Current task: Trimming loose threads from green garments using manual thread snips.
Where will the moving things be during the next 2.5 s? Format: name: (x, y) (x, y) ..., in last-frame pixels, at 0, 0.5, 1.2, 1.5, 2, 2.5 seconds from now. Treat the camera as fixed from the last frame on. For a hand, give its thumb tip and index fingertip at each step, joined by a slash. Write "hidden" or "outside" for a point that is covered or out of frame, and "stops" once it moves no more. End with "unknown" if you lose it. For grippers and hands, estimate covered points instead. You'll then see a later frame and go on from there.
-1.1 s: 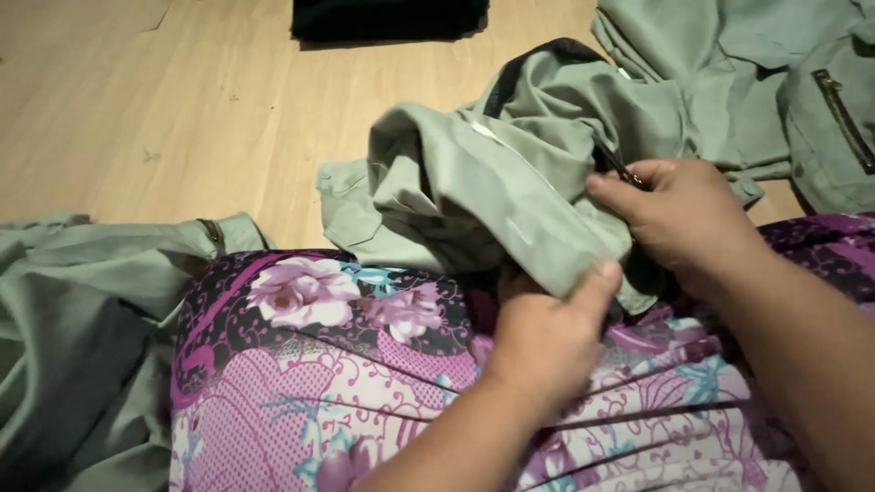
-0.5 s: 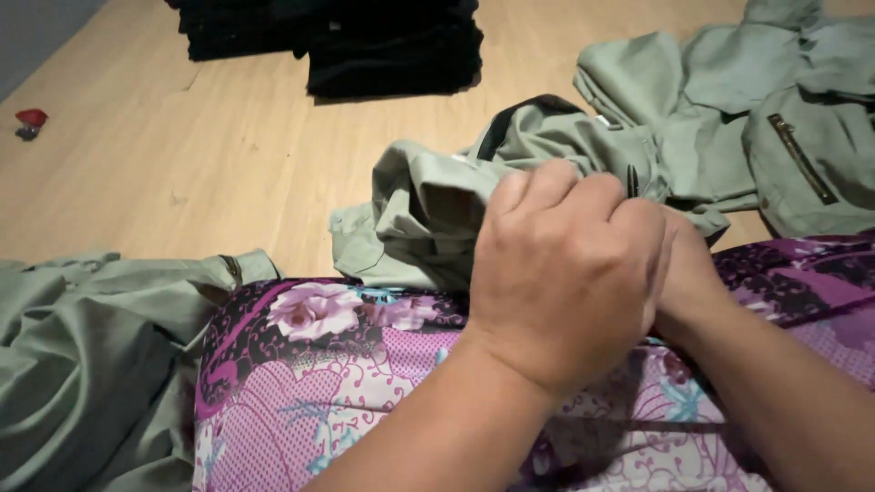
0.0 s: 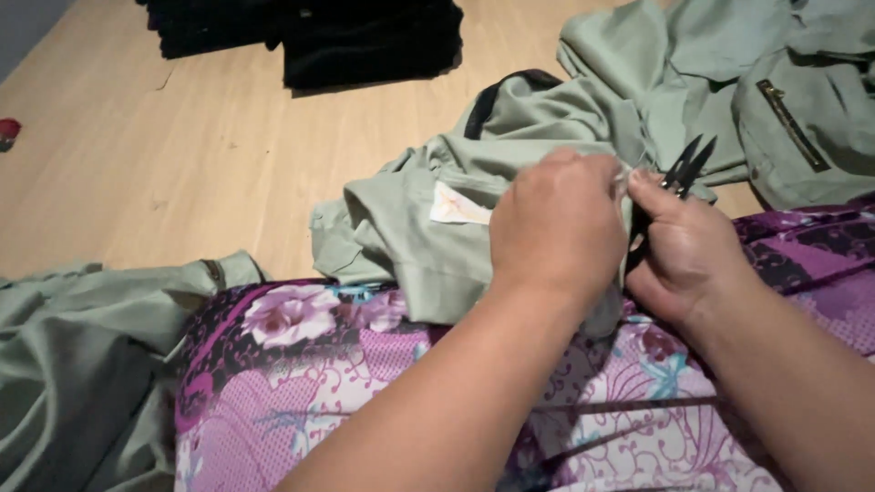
green garment with black collar and white tag: (485, 184) (492, 185) (484, 185) (481, 186) (480, 187) (466, 212)
black thread snips: (675, 178) (656, 187) (629, 208) (608, 211) (601, 213) (579, 177)
left hand: (610, 186)/(606, 205) (592, 193)/(589, 193) (564, 194)/(569, 203) (562, 185)/(566, 196) (564, 190)/(567, 203) (618, 303)/(608, 310)
right hand: (622, 174)/(623, 173) (610, 186)/(620, 183) (623, 181)/(592, 206) (605, 227)/(619, 197) (602, 223)/(611, 205) (535, 191)/(555, 136)

